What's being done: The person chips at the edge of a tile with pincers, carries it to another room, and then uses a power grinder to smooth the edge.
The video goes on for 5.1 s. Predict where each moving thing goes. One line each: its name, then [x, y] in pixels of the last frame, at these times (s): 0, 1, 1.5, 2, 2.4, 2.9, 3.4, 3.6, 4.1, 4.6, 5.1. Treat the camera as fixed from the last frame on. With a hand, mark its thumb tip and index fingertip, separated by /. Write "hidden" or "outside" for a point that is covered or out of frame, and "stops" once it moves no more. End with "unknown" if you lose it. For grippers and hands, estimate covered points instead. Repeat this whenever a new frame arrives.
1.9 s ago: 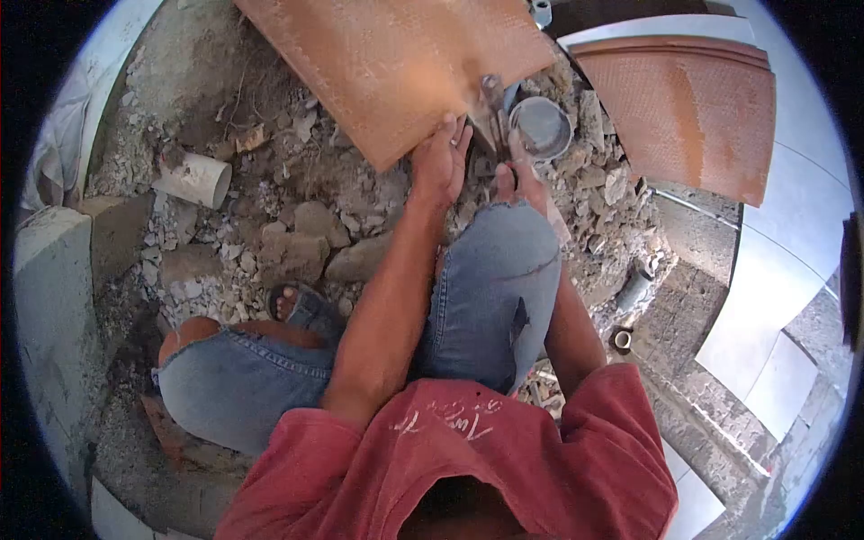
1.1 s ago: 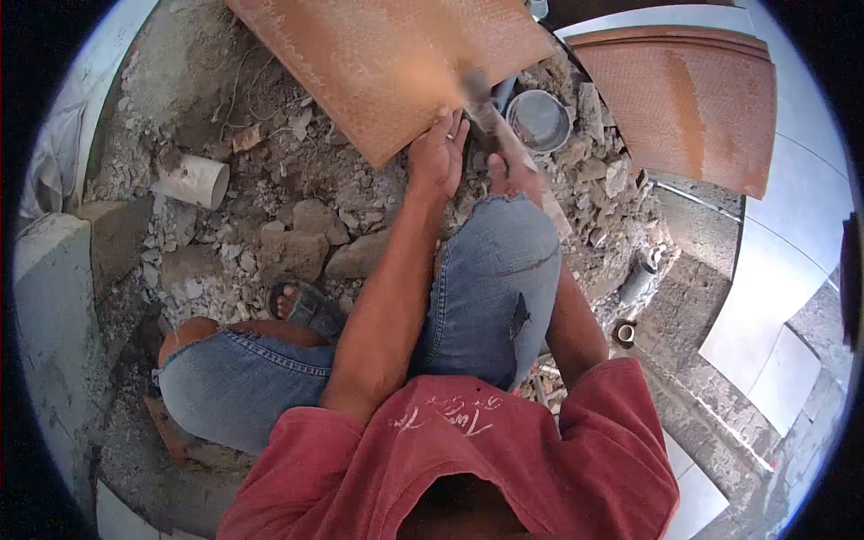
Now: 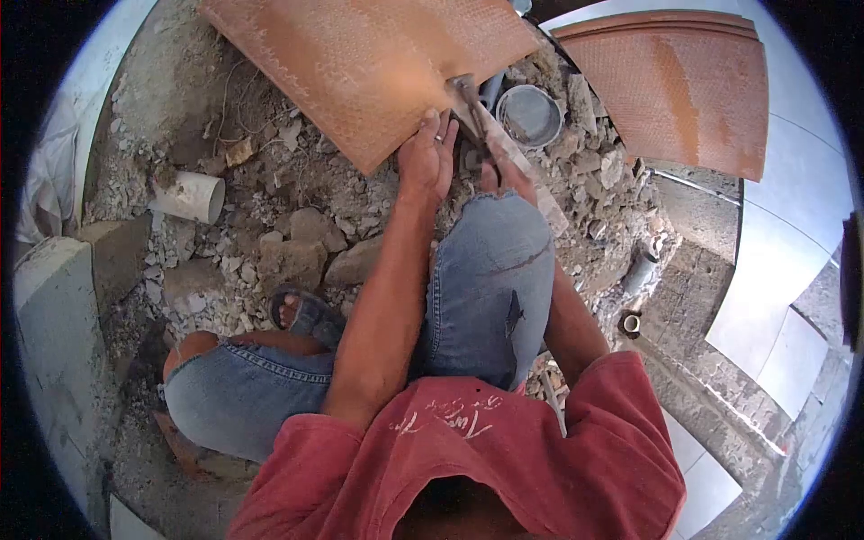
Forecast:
long metal pincers: [481, 130] [497, 133] [493, 137] [496, 137] [494, 137] [517, 122] [519, 126] [521, 124] [515, 133] [516, 128] [505, 132]
right hand: [484, 169]/[488, 135] [498, 161]/[497, 137] [510, 154]/[506, 126] [511, 153]/[507, 126] [513, 153]/[506, 125] [528, 139]/[514, 110] [535, 136]/[518, 108] [533, 138]/[519, 113] [526, 149]/[512, 120] [518, 150]/[510, 120] [512, 154]/[508, 120]

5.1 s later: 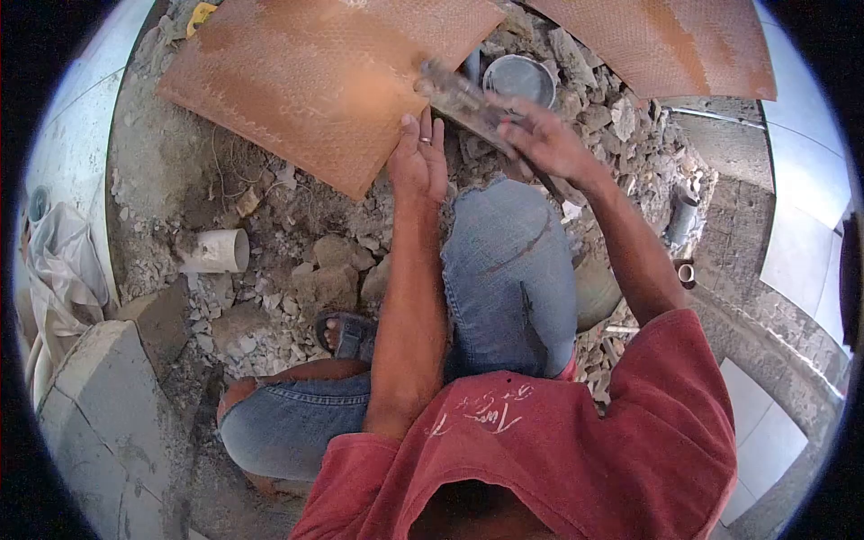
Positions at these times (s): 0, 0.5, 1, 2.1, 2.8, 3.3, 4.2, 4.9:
large ceramic tile with notched edge and terracotta back: [328, 72] [329, 56] [279, 25] outside outside [164, 2] [131, 54] hidden
long metal pincers: [489, 115] [504, 80] outside hidden outside outside outside outside
left hand: [408, 116]/[402, 100] [383, 119]/[387, 102] [320, 74]/[330, 51] unknown
right hand: [502, 136]/[488, 101] [499, 115]/[513, 100] [472, 27]/outside unknown

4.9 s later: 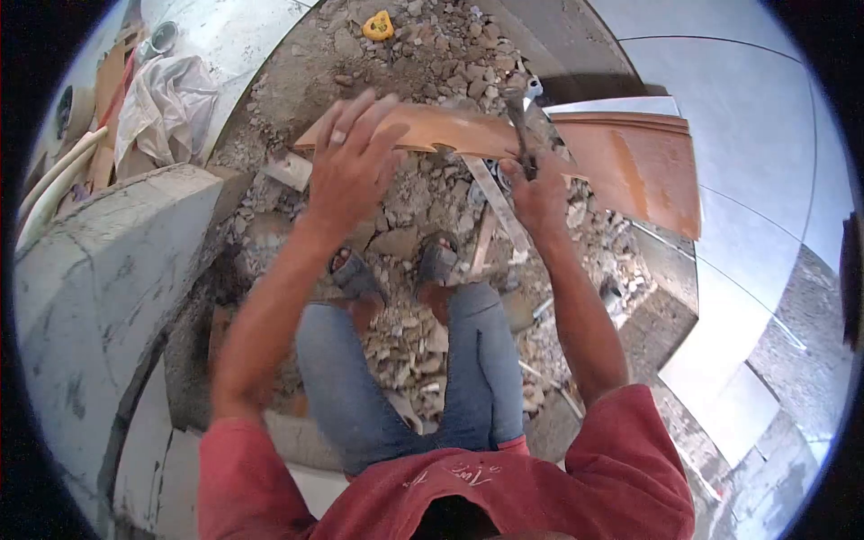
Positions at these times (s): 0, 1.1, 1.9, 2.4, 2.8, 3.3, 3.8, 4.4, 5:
large ceramic tile with notched edge and terracotta back: [432, 130] [401, 139] [396, 132] [396, 131] [401, 128] [400, 125] [399, 126] [399, 126] [407, 123]
long metal pincers: [524, 148] [501, 176] [503, 156] [508, 158] [508, 176] [508, 173] [508, 167] [522, 152] [515, 167]
left hand: [399, 159]/[394, 134] [365, 155]/[386, 145] [370, 136]/[392, 131] [372, 137]/[393, 131] [378, 134]/[401, 129] [380, 132]/[400, 129] [378, 134]/[399, 130] [381, 134]/[402, 130] [390, 130]/[410, 131]
right hand: [503, 163]/[522, 156] [538, 204]/[514, 173] [548, 195]/[517, 158] [544, 193]/[521, 167] [546, 194]/[527, 174] [546, 188]/[525, 165] [545, 178]/[531, 164] [547, 178]/[535, 163] [551, 184]/[537, 170]

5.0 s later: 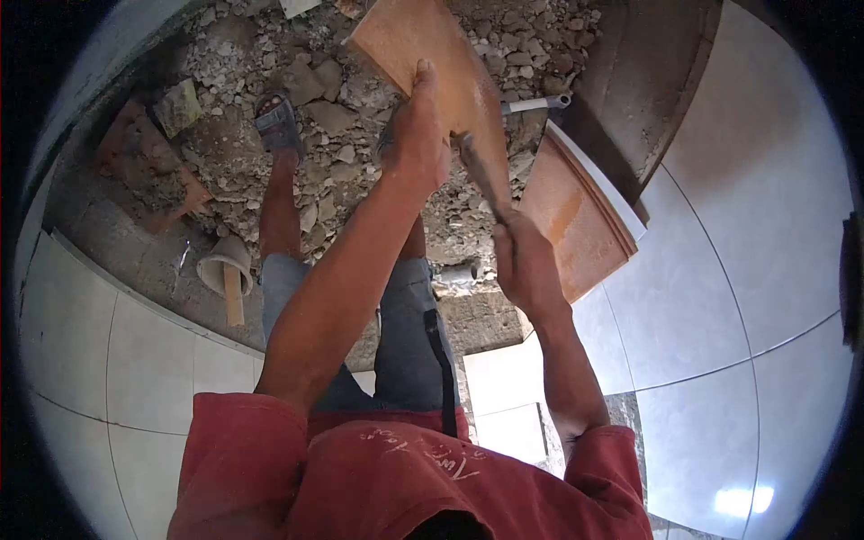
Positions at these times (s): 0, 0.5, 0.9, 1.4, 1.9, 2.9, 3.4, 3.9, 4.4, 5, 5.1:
long metal pincers: [489, 193] [487, 197] [507, 198] [510, 202] [511, 209] [508, 215] [508, 217] [495, 213] [490, 218] stops
left hand: [423, 71]/[437, 74] [422, 79]/[434, 79] [420, 74]/[435, 76] [428, 78]/[439, 82] [425, 80]/[437, 86] [428, 84]/[439, 92] [427, 85]/[438, 92] [420, 82]/[435, 87] stops

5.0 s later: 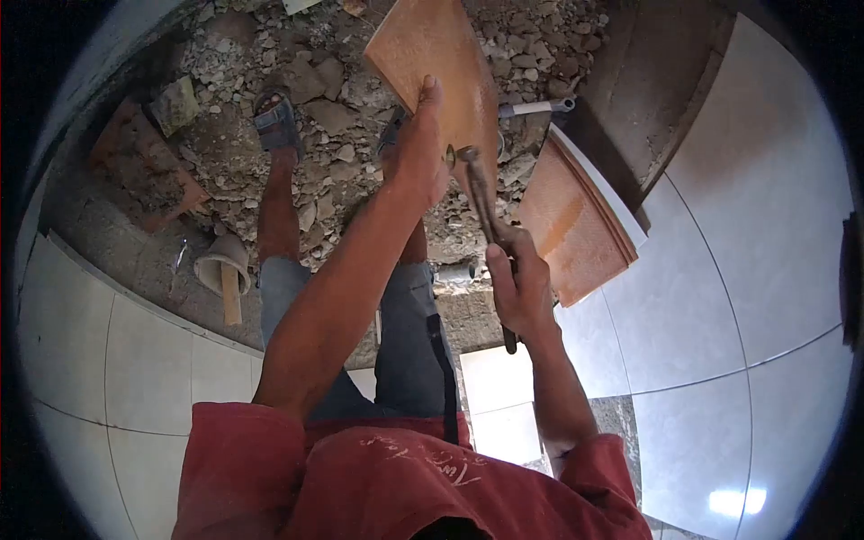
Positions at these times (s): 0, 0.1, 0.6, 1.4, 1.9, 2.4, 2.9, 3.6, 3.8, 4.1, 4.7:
large ceramic tile with notched edge and terracotta back: [447, 78] [446, 81] [449, 79] [453, 79] [451, 81] [461, 84] [467, 83] stops
long metal pincers: [491, 234] [492, 235] [496, 232] [494, 237] [495, 237] [505, 214] [508, 213] [501, 211] stops
left hand: [437, 83]/[446, 88] [436, 85]/[445, 91] [444, 82]/[455, 89] [445, 85]/[451, 91] [445, 85]/[452, 90] [456, 77]/[464, 83] [465, 76]/[469, 81] [469, 77]/[473, 83] stops
right hand: [496, 250]/[498, 231] [496, 249]/[498, 232] [500, 249]/[502, 229] [504, 246]/[503, 234] [498, 249]/[503, 227] [496, 250]/[505, 218] [496, 247]/[507, 211] [501, 243]/[508, 210] [499, 240]/[506, 210] [502, 241]/[509, 210] [505, 241]/[512, 213]

